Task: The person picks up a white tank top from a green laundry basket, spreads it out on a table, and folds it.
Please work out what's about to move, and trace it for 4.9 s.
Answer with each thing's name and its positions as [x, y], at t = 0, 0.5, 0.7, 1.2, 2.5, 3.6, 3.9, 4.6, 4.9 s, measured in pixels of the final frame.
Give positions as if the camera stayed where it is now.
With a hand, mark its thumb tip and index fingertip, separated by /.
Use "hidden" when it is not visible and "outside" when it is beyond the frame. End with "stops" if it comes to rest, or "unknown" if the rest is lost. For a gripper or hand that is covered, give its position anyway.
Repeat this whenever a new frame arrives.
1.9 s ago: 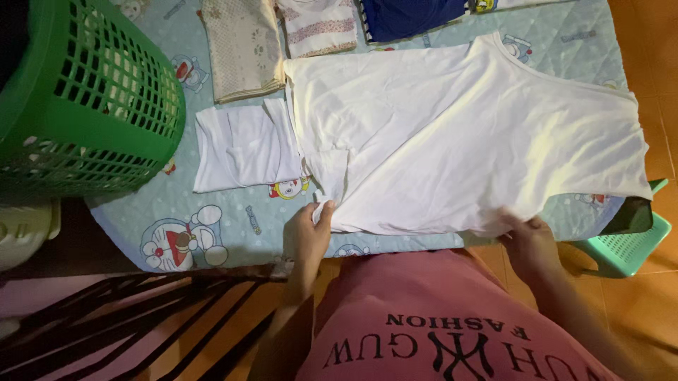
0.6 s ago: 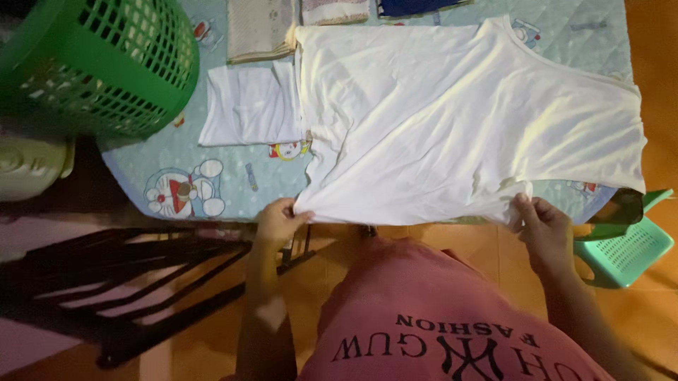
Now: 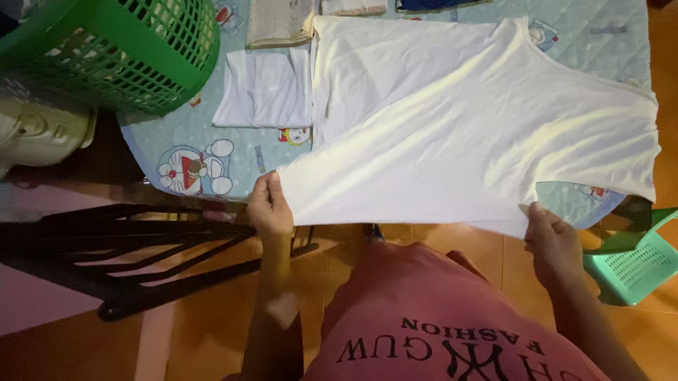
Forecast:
large white tank top: [466, 127] [466, 125] [466, 125] [466, 114] [463, 109] [449, 104] [438, 103] [447, 101] [450, 106]
left hand: [274, 178]/[278, 175] [298, 210]/[296, 206] [305, 187]/[303, 183] [322, 144]/[314, 148] [338, 111]/[325, 113] [321, 161]/[306, 169] [295, 164]/[292, 172] [290, 178]/[282, 186] [285, 183]/[280, 187]
right hand: [535, 207]/[520, 224] [515, 216]/[548, 196] [480, 183]/[487, 163] [428, 136]/[447, 101] [424, 131]/[446, 101] [406, 153]/[426, 118] [391, 165]/[407, 132] [395, 167]/[407, 134] [396, 168]/[409, 136]

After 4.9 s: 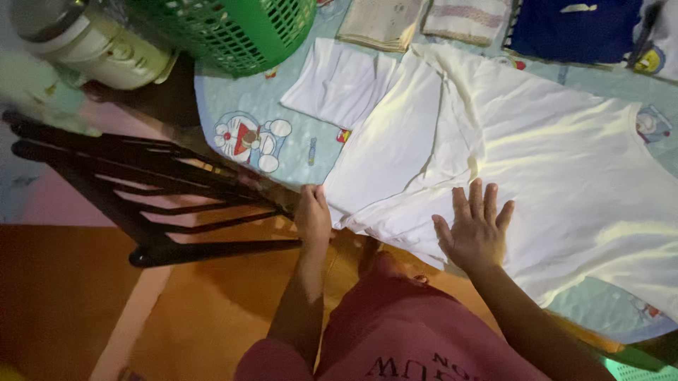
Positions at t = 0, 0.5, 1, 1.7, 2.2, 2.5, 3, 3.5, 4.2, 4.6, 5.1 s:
large white tank top: [514, 175] [507, 179] [513, 166] [504, 166] [503, 160] [508, 156] [504, 159] [514, 161] [510, 176] [504, 172] [508, 190]
left hand: [321, 189]/[315, 190] [340, 117]/[337, 117] [396, 58]/[392, 51] [398, 59]/[393, 49] [406, 52]/[397, 44] [394, 65]/[385, 68] [385, 56]/[377, 54] [424, 59]/[419, 58] [445, 39]/[437, 45] [429, 27]/[426, 29] [422, 28]/[417, 19]
right hand: [437, 216]/[460, 188] [445, 193]/[471, 166] [409, 130]/[430, 97] [422, 44]/[432, 16] [423, 11]/[428, 11] [428, 8]/[431, 9] [422, 29]/[427, 24] [456, 81]/[461, 66] [435, 159]/[447, 169] [372, 141]/[388, 139] [494, 99]/[490, 100]

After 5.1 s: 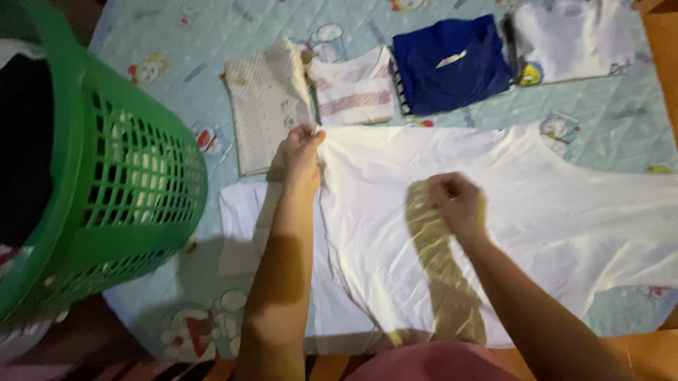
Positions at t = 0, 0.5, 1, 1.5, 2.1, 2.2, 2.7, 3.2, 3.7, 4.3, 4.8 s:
large white tank top: [482, 233] [471, 242] [464, 235] [469, 234] [479, 215] [479, 215] [479, 215] [484, 222] [487, 223] [482, 221] [481, 219]
left hand: [322, 135]/[311, 128] [330, 137]/[322, 124] [317, 106]/[306, 95] [334, 99]/[325, 91] [320, 180]/[315, 176] [332, 215]/[327, 210] [354, 278]/[345, 278] [369, 269]/[355, 273] [382, 274]/[361, 261] [323, 268]/[314, 273] [330, 304]/[325, 304]
right hand: [435, 183]/[431, 184] [513, 139]/[527, 134] [549, 113]/[554, 115] [544, 107]/[554, 102] [461, 210]/[463, 186] [444, 241]/[446, 209] [431, 288]/[438, 241] [433, 293]/[440, 247] stops

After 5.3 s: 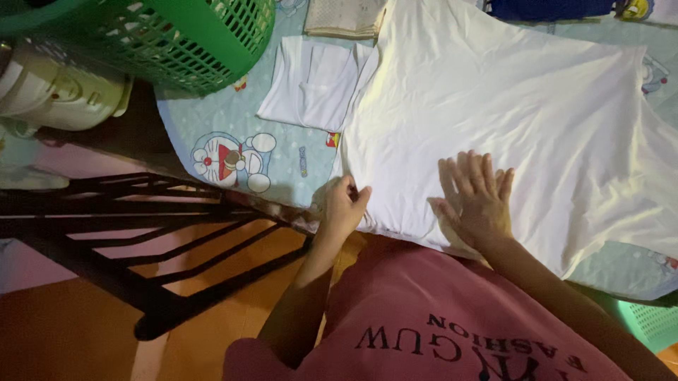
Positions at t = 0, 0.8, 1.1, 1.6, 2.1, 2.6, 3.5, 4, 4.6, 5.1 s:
large white tank top: [519, 138] [521, 142] [514, 140] [521, 148] [515, 145] [519, 149] [508, 156] [513, 151] [513, 142] [505, 150]
left hand: [370, 190]/[356, 193] [319, 192]/[307, 192] [307, 201]/[304, 205] [337, 214]/[328, 213] [333, 218]/[331, 218] [310, 204]/[303, 193] [347, 248]/[335, 226] [350, 245]/[343, 229] [343, 219]/[343, 216] [312, 213]/[322, 205]
right hand: [434, 200]/[453, 158] [436, 209]/[448, 169] [474, 225]/[470, 212] [532, 271]/[524, 267] [539, 270]/[538, 272] [601, 255]/[598, 258] [543, 282]/[551, 260] [560, 275]/[560, 264] [554, 267]/[545, 260] [532, 275]/[534, 256]

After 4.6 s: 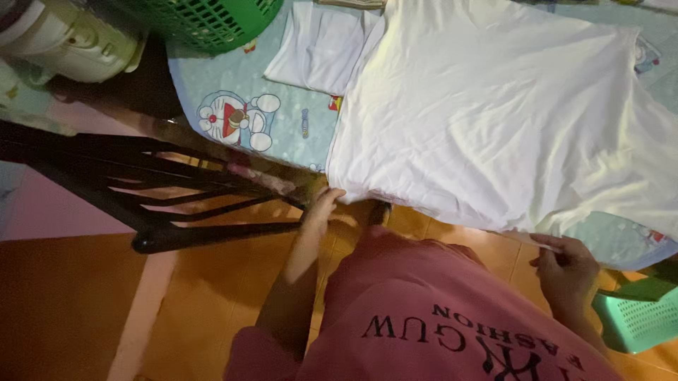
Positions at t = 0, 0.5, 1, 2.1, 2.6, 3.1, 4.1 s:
large white tank top: [514, 122] [505, 125] [510, 122] [532, 86] [525, 79] [526, 77] [518, 98]
left hand: [342, 191]/[342, 189] [312, 175]/[322, 170] [327, 179]/[330, 162] [365, 34]/[359, 40] [369, 10]/[364, 22] [368, 69]/[370, 68] [354, 96]/[360, 98]
right hand: [543, 246]/[535, 239] [521, 254]/[525, 235] [546, 250]/[555, 243] [592, 128]/[605, 135] [592, 109]/[606, 113] [537, 159]/[543, 147] [573, 184]/[562, 180]

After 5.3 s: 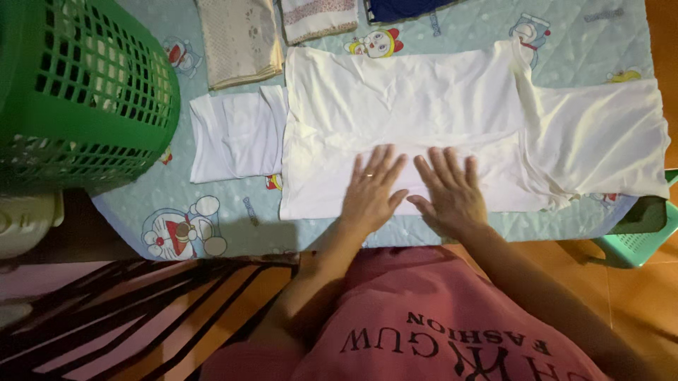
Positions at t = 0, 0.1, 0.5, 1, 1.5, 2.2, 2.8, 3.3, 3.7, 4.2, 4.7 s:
large white tank top: [450, 132] [450, 132] [450, 132] [450, 132] [450, 132] [450, 132] [450, 132] [451, 134] [462, 131] [464, 135] [469, 134]
left hand: [408, 191]/[402, 156] [388, 186]/[379, 151] [343, 167]/[333, 139] [424, 193]/[449, 170] [423, 200]/[436, 145] [429, 187]/[442, 146] [492, 134]/[495, 121] [530, 124]/[514, 122] [506, 97]/[505, 89] [465, 134]/[451, 127] [472, 125]/[457, 117]
right hand: [410, 198]/[420, 157] [420, 189]/[438, 150] [455, 171]/[484, 135] [452, 172]/[481, 136] [437, 179]/[479, 136] [469, 192]/[474, 162] [483, 207]/[481, 181] [485, 205]/[483, 180] [487, 203]/[483, 178] [436, 219]/[426, 185] [437, 223]/[429, 186]

